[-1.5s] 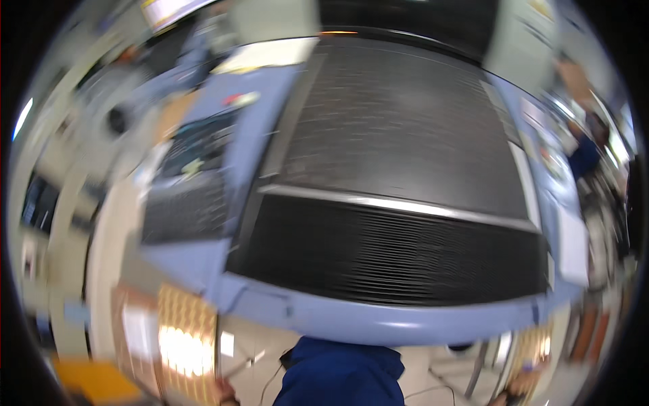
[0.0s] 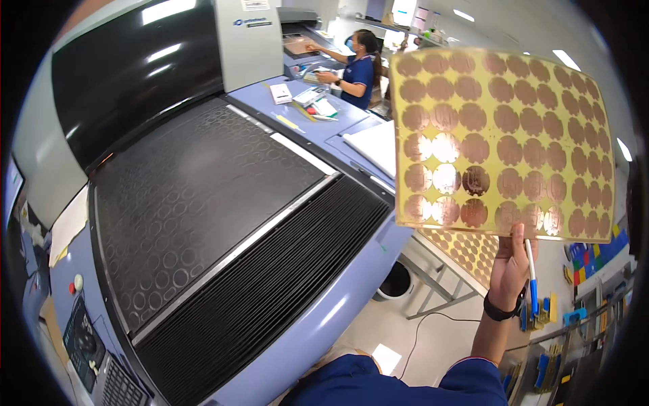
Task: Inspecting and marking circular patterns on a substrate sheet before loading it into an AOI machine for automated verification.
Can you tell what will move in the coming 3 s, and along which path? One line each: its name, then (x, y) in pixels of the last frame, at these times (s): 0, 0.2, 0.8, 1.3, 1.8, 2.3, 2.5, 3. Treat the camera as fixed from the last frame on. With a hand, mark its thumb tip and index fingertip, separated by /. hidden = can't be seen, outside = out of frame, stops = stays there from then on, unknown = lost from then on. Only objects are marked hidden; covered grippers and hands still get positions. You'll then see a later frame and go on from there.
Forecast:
yellow substrate sheet with copper circles: (505, 148) (459, 118) (261, 135) (269, 178) (265, 44) (152, 204) (158, 189) (174, 235)
white marker pen with blue cap: (531, 277) (521, 270) (362, 305) (396, 278) (410, 207) (184, 140) (175, 238) (219, 302)
right hand: (521, 228)/(521, 217) (495, 222)/(495, 205) (303, 268)/(303, 285) (359, 256)/(360, 249) (363, 146)/(366, 141) (159, 141)/(160, 117) (165, 238)/(150, 214) (202, 304)/(195, 276)

